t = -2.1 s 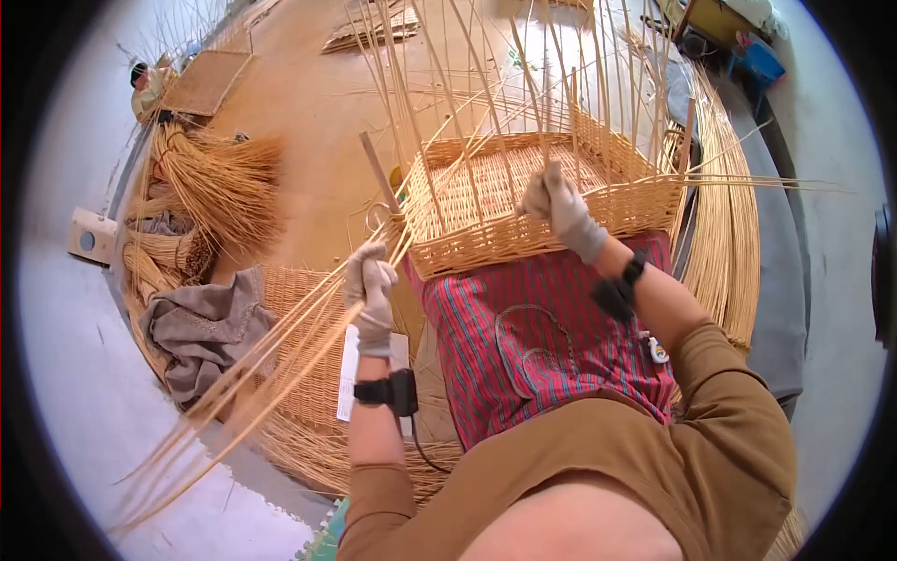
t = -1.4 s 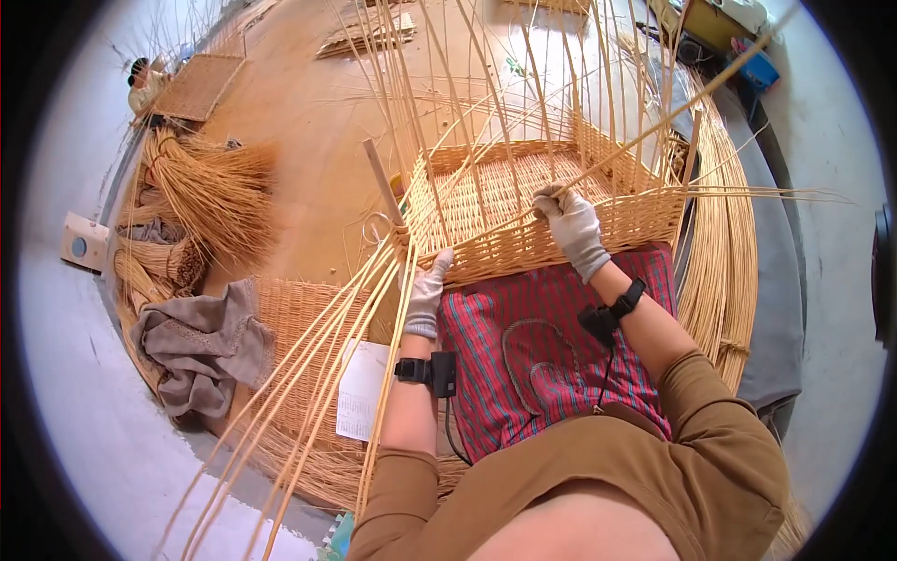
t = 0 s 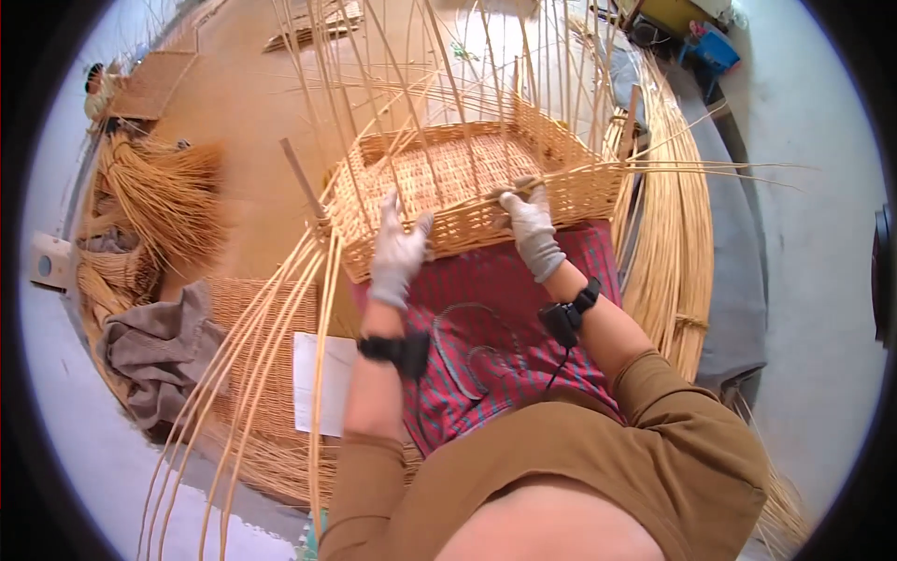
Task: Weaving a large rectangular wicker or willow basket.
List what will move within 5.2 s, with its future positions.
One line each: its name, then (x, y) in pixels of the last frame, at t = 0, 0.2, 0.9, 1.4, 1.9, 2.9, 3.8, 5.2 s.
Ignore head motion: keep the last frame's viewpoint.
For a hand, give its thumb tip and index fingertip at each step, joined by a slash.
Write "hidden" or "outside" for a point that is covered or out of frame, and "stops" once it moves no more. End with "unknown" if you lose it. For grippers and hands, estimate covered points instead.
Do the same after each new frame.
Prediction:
long willow weaving rod: (589, 171) (410, 129) (576, 129) (566, 132) (635, 161) stops
left hand: (420, 223)/(404, 209) (413, 202)/(417, 210) (559, 341)/(577, 323) (639, 395)/(649, 382) (642, 373)/(657, 363) (632, 401)/(649, 395) (637, 383)/(656, 378) (668, 440)/(656, 420)
right hand: (502, 191)/(515, 176) (439, 147)/(432, 109) (556, 164)/(548, 159) (530, 184)/(529, 191) (577, 240)/(571, 242) (668, 457)/(657, 448) (664, 445)/(651, 433) (681, 473)/(669, 464)

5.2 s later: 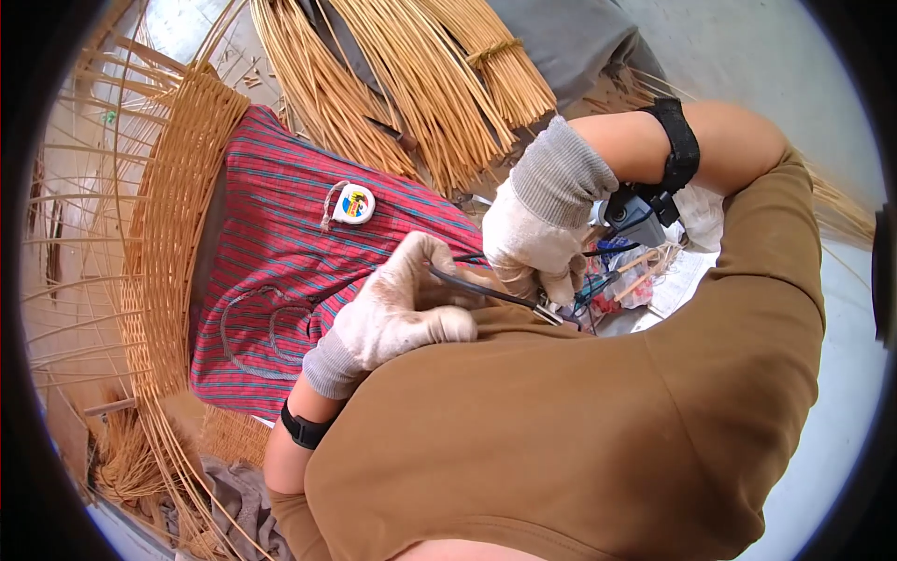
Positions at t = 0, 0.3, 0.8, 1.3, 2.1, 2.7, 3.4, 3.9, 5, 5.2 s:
rectangular wicker basket: (157, 231) (157, 231) (157, 231) (157, 231) (157, 231) (157, 231) (157, 231) (157, 244) (154, 239) (140, 245)
long willow weaving rod: (217, 35) (217, 35) (217, 35) (217, 35) (217, 35) (217, 35) (169, 56) (65, 256) outside outside
left hand: (474, 309)/(450, 274) (508, 344)/(486, 293) (484, 279)/(441, 250) (473, 267)/(425, 238) (467, 276)/(413, 246) (417, 250)/(403, 211) (193, 306)/(180, 301) (145, 248)/(161, 249) (166, 181)/(165, 192) (179, 152)/(130, 151)
right hand: (572, 299)/(551, 285) (568, 308)/(541, 299) (548, 288)/(519, 273) (533, 276)/(528, 265) (514, 301)/(516, 291) (288, 127)/(291, 121) (140, 179)/(131, 168) (99, 234)/(68, 248) (158, 88)/(149, 72) (205, 56)/(201, 49)

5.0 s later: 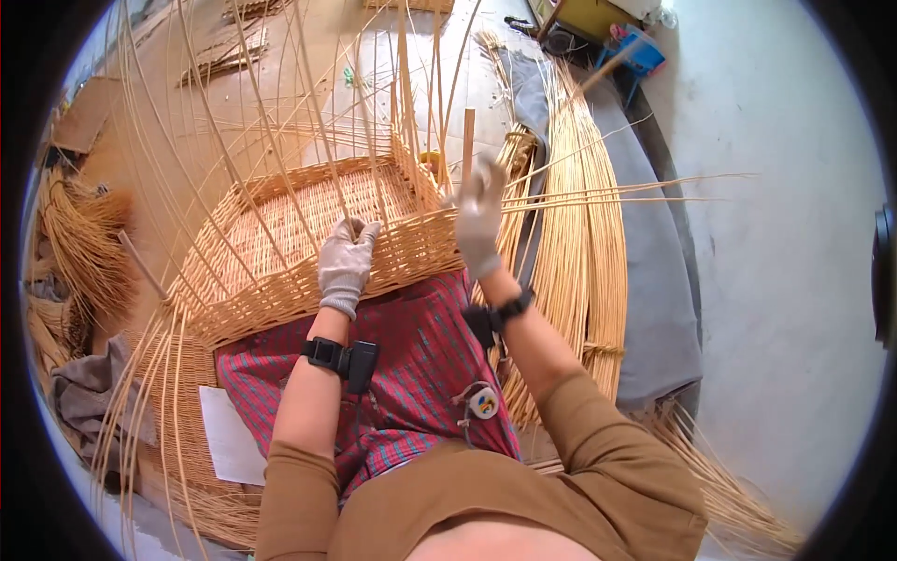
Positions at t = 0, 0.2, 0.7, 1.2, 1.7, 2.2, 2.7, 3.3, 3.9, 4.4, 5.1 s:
rectangular wicker basket: (322, 245) (324, 246) (320, 241) (319, 239) (317, 244) (299, 256) (306, 249) (315, 252) (299, 245) (294, 249) (289, 257)
long willow weaving rod: (540, 123) (554, 203) (569, 156) (547, 208) hidden hidden hidden hidden hidden hidden hidden
long willow weaving rod: hidden hidden hidden hidden hidden hidden (195, 224) (196, 229) (369, 226) (369, 251) (374, 233)
left hand: (374, 228)/(360, 228) (414, 237)/(395, 189) (433, 251)/(440, 204) (385, 215)/(380, 196) (351, 274)/(352, 256) (210, 335)/(207, 337) (221, 339)/(201, 314) (226, 329)/(204, 310) (246, 281)/(228, 274) (251, 276)/(235, 269) (235, 288)/(215, 279)
right hand: (449, 176)/(457, 156) (492, 205)/(496, 196) (535, 180)/(537, 159) (439, 210)/(456, 195) (471, 174)/(483, 174) (212, 290)/(226, 255) (189, 239)/(220, 217) (205, 253)/(205, 245) (285, 249)/(299, 233) (307, 279)/(310, 264) (257, 284)/(253, 267)

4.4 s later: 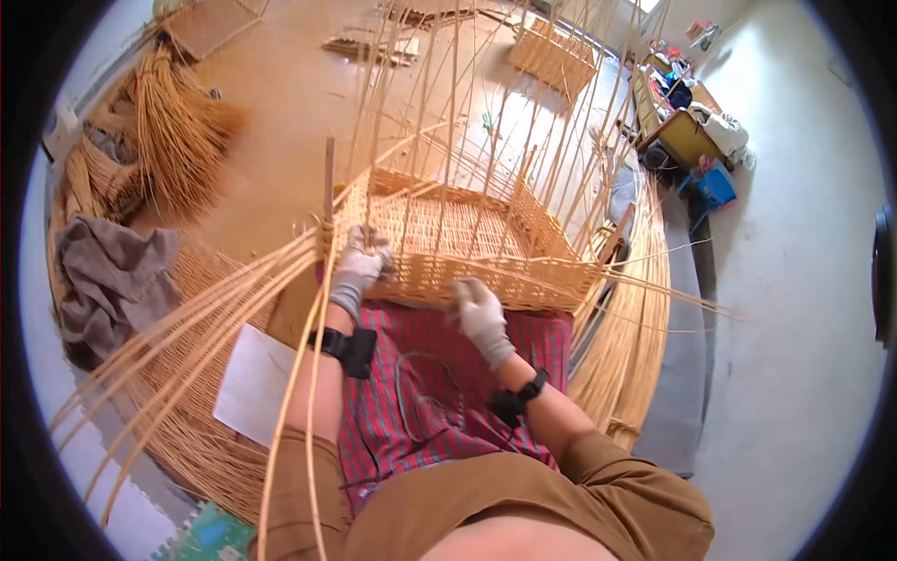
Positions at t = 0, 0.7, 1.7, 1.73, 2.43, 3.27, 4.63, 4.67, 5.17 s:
rectangular wicker basket: (448, 245) (457, 248) (464, 248) (462, 246) (466, 250) (460, 249) (454, 254) stops
long willow weaving rod: (519, 275) (526, 263) (535, 270) (554, 262) (578, 269) (631, 267) hidden hidden hidden
left hand: (391, 249)/(375, 235) (378, 252)/(362, 233) (454, 218)/(422, 216) (450, 218)/(421, 218) (494, 250)/(485, 257) (501, 229)/(486, 239) (254, 302)/(254, 301) (256, 304)/(256, 302) (305, 295)/(304, 262)
right hand: (458, 275)/(458, 264) (404, 258)/(402, 242) (522, 250)/(523, 245) (524, 250)/(526, 245) (534, 282)/(548, 252) (574, 267)/(568, 265) (371, 361)/(356, 347) (350, 365)/(334, 348) (289, 411)/(287, 396)

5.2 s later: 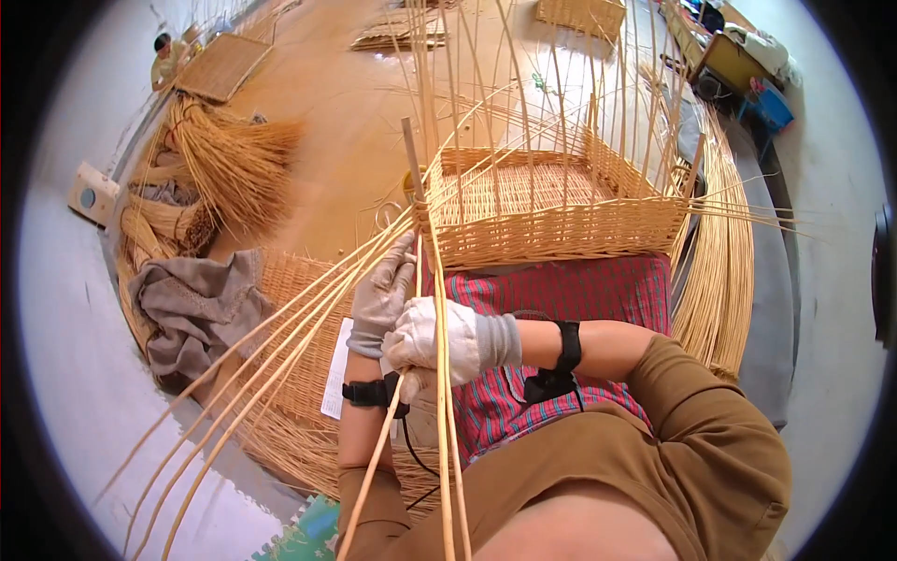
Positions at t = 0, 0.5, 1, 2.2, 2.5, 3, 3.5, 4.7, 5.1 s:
rectangular wicker basket: (547, 208) (547, 208) (547, 208) (549, 207) (548, 203) (548, 200) (544, 203) (558, 205) (568, 206)
long willow weaving rod: (397, 393) (440, 364) (620, 147) (518, 132) (646, 182) (646, 164) (644, 197) (628, 109) (732, 169)
left hand: (414, 273)/(406, 242) (414, 223)/(418, 205) (410, 255)/(398, 245) (439, 230)/(411, 223) (504, 209)/(495, 199) (511, 202)/(493, 204) (549, 203)/(532, 204) (599, 191)/(590, 203) (610, 183)/(584, 164)
right hand: (416, 387)/(413, 372) (457, 361)/(464, 344) (548, 196)/(540, 191) (502, 153)/(513, 113) (565, 203)/(565, 198) (600, 186)/(598, 179) (610, 186)/(616, 176) (626, 134)/(628, 96) (684, 194)/(682, 186)

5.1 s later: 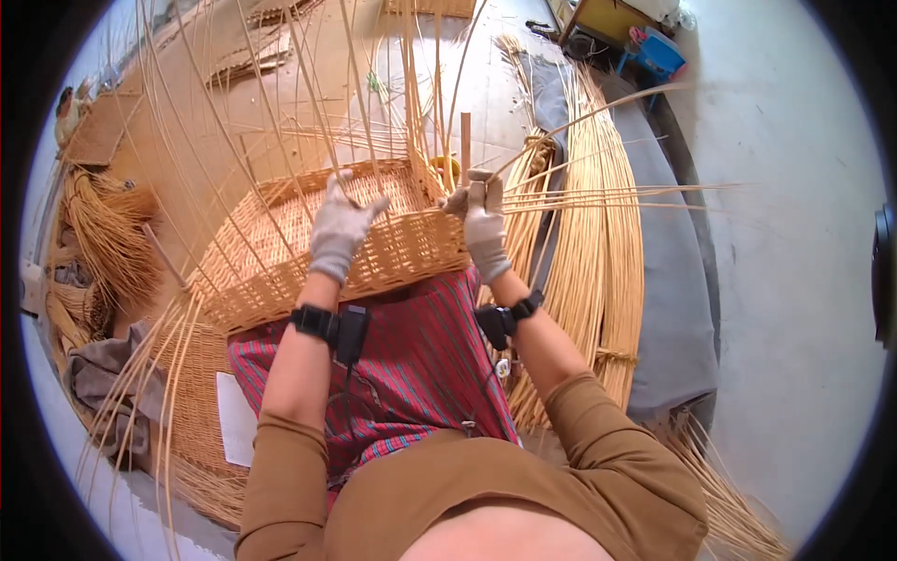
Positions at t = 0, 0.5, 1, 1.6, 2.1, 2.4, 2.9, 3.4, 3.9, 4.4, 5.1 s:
rectangular wicker basket: (334, 241) (331, 240) (329, 239) (309, 252) (320, 241) (329, 236) (318, 242) (328, 240) stops
long willow weaving rod: (540, 140) (506, 196) (545, 185) hidden hidden hidden hidden hidden hidden hidden hidden
long willow weaving rod: hidden hidden hidden (230, 459) (329, 209) (256, 159) (428, 209) (340, 153) (312, 162) (431, 211) (435, 149)
left hand: (380, 201)/(352, 186) (444, 200)/(436, 203) (295, 287)/(289, 280) (217, 343)/(215, 331) (252, 277)/(243, 257) (257, 269)/(255, 255) (251, 255)/(245, 266) (301, 243)/(299, 251) (304, 245)/(302, 252) (305, 244)/(286, 226) (356, 222)/(352, 233)
right hand: (466, 192)/(463, 182) (472, 162)/(482, 123) (488, 173)/(501, 163) (230, 421)/(210, 431) (302, 225)/(303, 216) (258, 195)/(251, 153) (348, 232)/(350, 230) (327, 180)/(327, 152) (317, 203)/(322, 178) (359, 254)/(347, 226) (408, 170)/(414, 147)

